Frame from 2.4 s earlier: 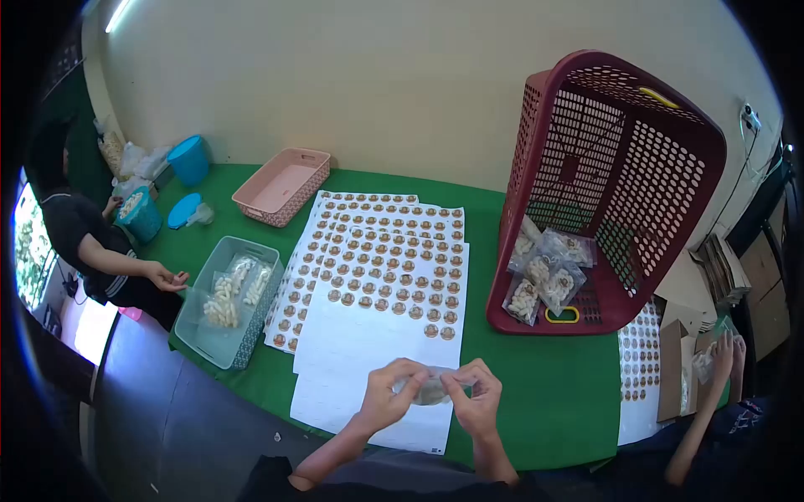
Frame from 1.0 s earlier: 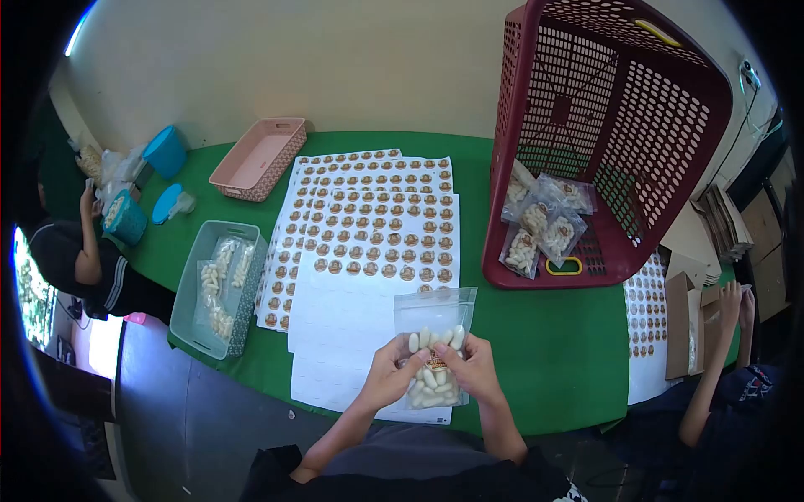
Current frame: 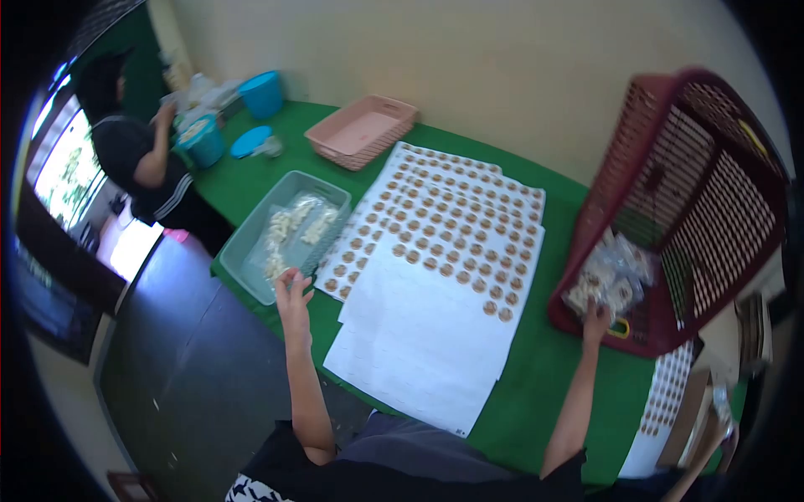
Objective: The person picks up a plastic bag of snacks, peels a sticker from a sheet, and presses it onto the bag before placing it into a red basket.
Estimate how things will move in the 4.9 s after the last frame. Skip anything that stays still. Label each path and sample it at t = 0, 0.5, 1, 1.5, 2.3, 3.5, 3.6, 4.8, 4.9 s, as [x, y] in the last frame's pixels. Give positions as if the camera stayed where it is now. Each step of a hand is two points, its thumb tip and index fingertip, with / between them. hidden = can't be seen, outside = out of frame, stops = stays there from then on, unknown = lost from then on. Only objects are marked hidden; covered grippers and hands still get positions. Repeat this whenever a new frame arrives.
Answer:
clear bag of white snacks: [274, 261] [273, 271] [334, 258] [452, 331] [397, 278] [410, 295] [416, 304] [491, 339] [489, 342]
round brown logo sticker: [490, 307] [490, 307] [490, 307] [490, 307] [490, 307] [490, 307] [490, 307] [492, 364] [490, 363]
left hand: [296, 274]/[296, 270] [286, 257]/[259, 256] [331, 295]/[351, 249] [451, 365]/[456, 341] [390, 300]/[393, 281] [408, 309]/[407, 295] [415, 315]/[414, 306] [477, 366]/[479, 338] [475, 365]/[480, 339]
right hand: [591, 298]/[594, 303] [562, 319]/[580, 305] [514, 365]/[523, 353] [465, 364]/[472, 355] [477, 337]/[491, 317] [478, 337]/[492, 313] [479, 337]/[494, 312] [491, 381]/[495, 379] [488, 381]/[493, 380]

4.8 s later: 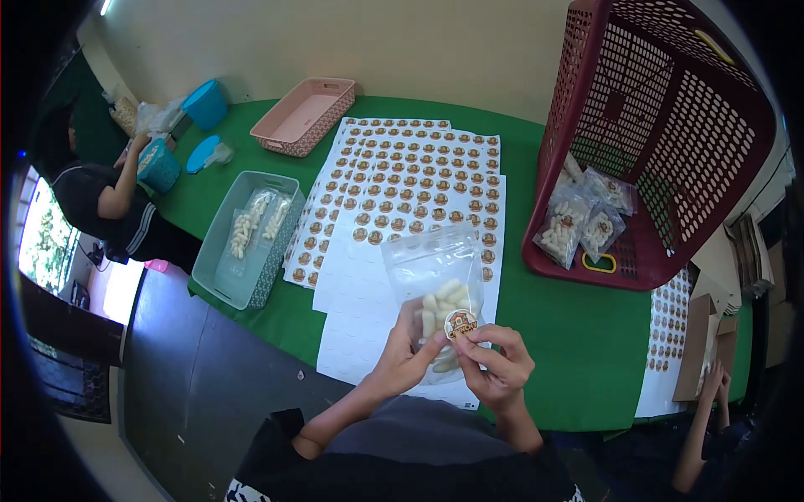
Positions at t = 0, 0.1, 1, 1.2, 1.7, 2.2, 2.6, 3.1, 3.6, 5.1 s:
clear bag of white snacks: [440, 301] [438, 304] [451, 313] [443, 312] [458, 316] [436, 317] [442, 318] [466, 313] [458, 312] [442, 357]
round brown logo sticker: [460, 325] [457, 325] [451, 337] [448, 338] [449, 341] [441, 330] [444, 330] [457, 326] [451, 333] [443, 367]
left hand: [441, 331]/[439, 300] [438, 331]/[439, 301] [433, 333]/[440, 311] [430, 333]/[437, 311] [452, 352]/[449, 326] [445, 333]/[448, 327] [438, 342]/[440, 311] [448, 340]/[445, 314] [445, 333]/[442, 315] [445, 341]/[453, 331]
right hand: [459, 345]/[460, 343] [455, 346]/[457, 344] [451, 353]/[455, 345] [453, 345]/[478, 340] [457, 338]/[448, 340] [482, 330]/[473, 342] [452, 331]/[445, 312] [465, 327]/[466, 315] [474, 338]/[481, 300] [460, 340]/[449, 323]

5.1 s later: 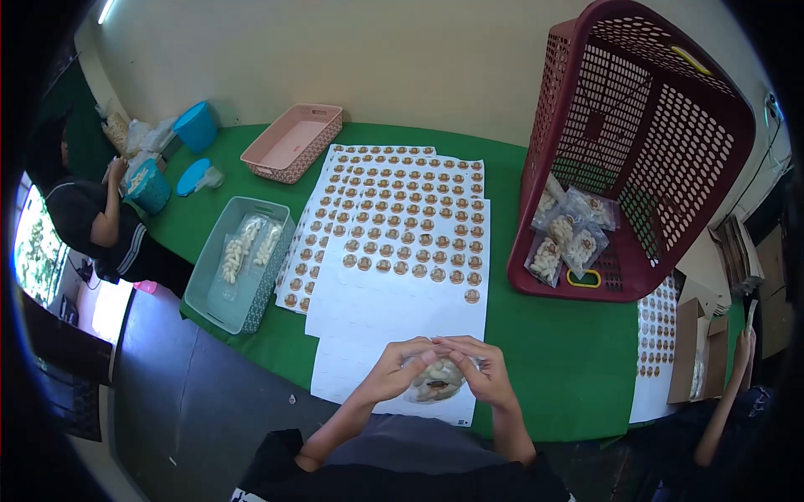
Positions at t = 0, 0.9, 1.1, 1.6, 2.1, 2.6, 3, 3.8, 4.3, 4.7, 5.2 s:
clear bag of white snacks: [435, 375] [441, 361] [420, 356] [448, 319] [445, 372] [437, 364] [453, 357] [433, 322] [437, 339] [585, 261] [571, 256]
round brown logo sticker: [436, 385] [441, 371] [412, 365] [441, 328] hidden hidden hidden hidden [438, 351] [594, 265] hidden
left hand: [436, 360]/[444, 351] [439, 354]/[441, 346] [416, 335]/[414, 329] [426, 340]/[394, 287] [452, 365]/[459, 354] [437, 355]/[420, 362] [455, 369]/[449, 358] [458, 368]/[442, 319] [435, 341]/[436, 328] [280, 284]/[276, 276] [238, 289]/[232, 287]
right hand: [450, 358]/[440, 343] [461, 342]/[463, 337] [448, 357]/[445, 349] [480, 331]/[480, 331] [464, 352]/[474, 324] [448, 359]/[461, 362] [478, 339]/[486, 343] [447, 363]/[450, 332] [448, 351]/[441, 345] [596, 274]/[587, 265] [531, 295]/[538, 287]

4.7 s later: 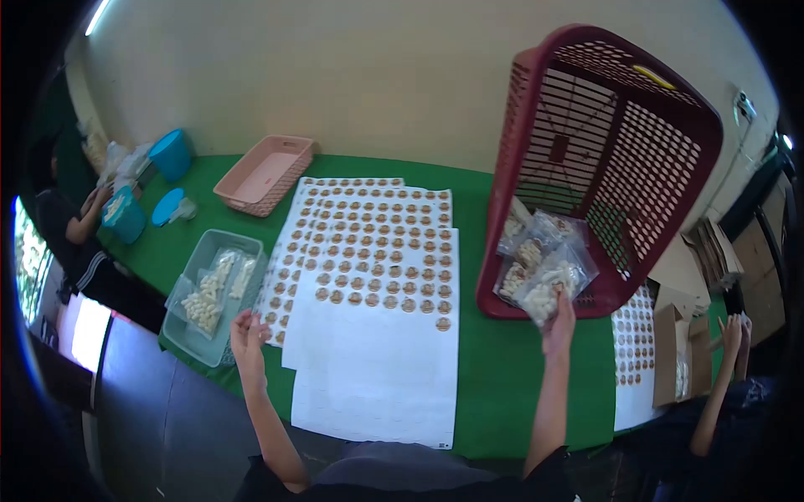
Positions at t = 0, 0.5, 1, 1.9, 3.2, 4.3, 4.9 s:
clear bag of white snacks: [553, 284] [745, 317] stops
clear bag of white snacks: [199, 310] [199, 310] [193, 302] [314, 310] [384, 352] [394, 353] [392, 355]
round brown logo sticker: [560, 287] hidden hidden [539, 283] [539, 283] hidden hidden
round brown logo sticker: [442, 324] [442, 324] [442, 324] [442, 324] [412, 367] [407, 370] [406, 372]
left hand: [256, 320]/[252, 312] [215, 323]/[209, 321] [204, 314]/[182, 325] [310, 328]/[309, 314] [405, 382]/[392, 348] [412, 391]/[398, 348] [411, 394]/[397, 350]
right hand: [564, 294]/[555, 286] [501, 319]/[508, 311] [452, 373]/[457, 360] [446, 350]/[447, 333] [423, 383]/[417, 375] [414, 385]/[411, 379] [413, 388]/[409, 381]

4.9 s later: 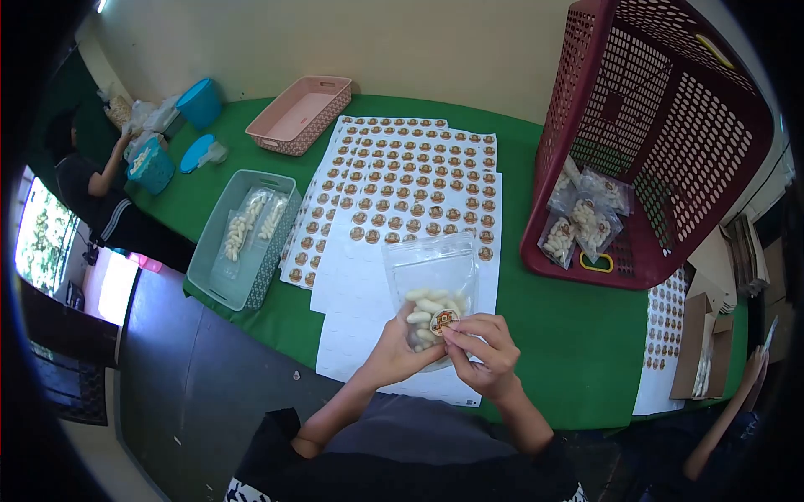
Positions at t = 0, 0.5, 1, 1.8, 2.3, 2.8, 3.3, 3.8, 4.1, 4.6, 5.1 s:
clear bag of white snacks: [432, 302] [449, 317] [463, 314] [444, 347] [453, 337] [457, 335] [440, 336] [466, 335] [459, 349] [465, 336] [452, 323]
round brown logo sticker: [445, 323] [449, 331] [458, 331] [434, 360] [457, 354] [441, 350] [426, 345] hidden hidden hidden [454, 327]
left hand: [448, 348]/[437, 297] [442, 330]/[445, 310] [448, 323]/[442, 293] [447, 318]/[444, 316] [458, 332]/[459, 321] [451, 333]/[447, 335] [439, 302]/[434, 304] [476, 359]/[477, 310] [453, 329]/[460, 325] [451, 322]/[436, 288] [450, 328]/[444, 290]
right hand: [452, 342]/[449, 333] [458, 333]/[489, 316] [450, 338]/[453, 317] [439, 352]/[442, 326] [470, 317]/[472, 315] [482, 322]/[493, 327] [467, 343]/[476, 345] [464, 361]/[464, 357] [468, 334]/[472, 322] [512, 304]/[489, 314] [459, 328]/[469, 314]

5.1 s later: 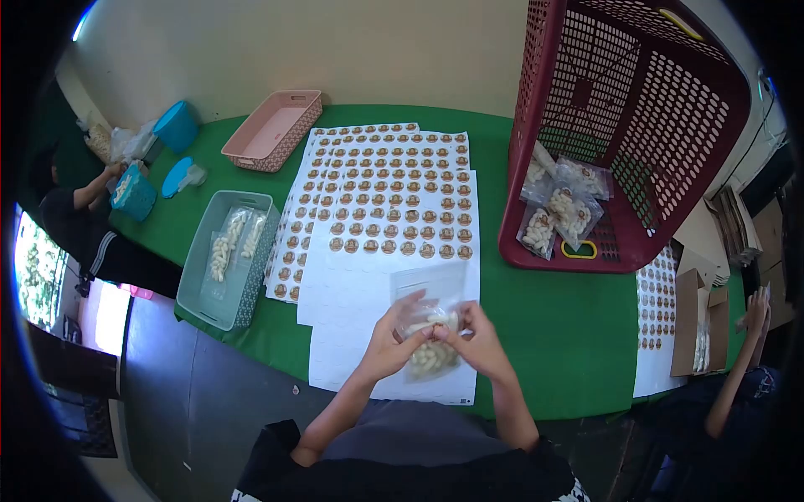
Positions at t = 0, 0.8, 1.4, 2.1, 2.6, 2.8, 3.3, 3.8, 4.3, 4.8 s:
clear bag of white snacks: [431, 325] [555, 219] [544, 220] stops
clear bag of white snacks: [220, 256] [220, 256] [220, 256] [290, 261] [407, 311] [391, 302] [401, 307] [398, 314] [397, 306] [401, 304]
round brown logo sticker: [436, 329] [561, 218] [550, 209] stops
round brown logo sticker: [465, 252] [465, 252] [465, 252] [465, 252] [465, 252] [465, 252] [465, 252] [476, 248] [491, 250] [462, 302]
left hand: [430, 330]/[421, 293] [281, 274]/[280, 271] [216, 266]/[223, 268] [271, 289]/[255, 275] [401, 320]/[403, 310] [390, 314]/[391, 306] [398, 320]/[398, 311] [395, 325]/[394, 315] [394, 319]/[392, 306] [406, 327]/[398, 305]
right hand: [439, 329]/[450, 315] [553, 248]/[568, 244] [533, 286]/[549, 271] [483, 323]/[498, 300] [440, 312]/[432, 308] [454, 283]/[464, 264] [450, 284]/[463, 262] [459, 274]/[475, 254] [473, 276]/[495, 256] [464, 316]/[470, 307]

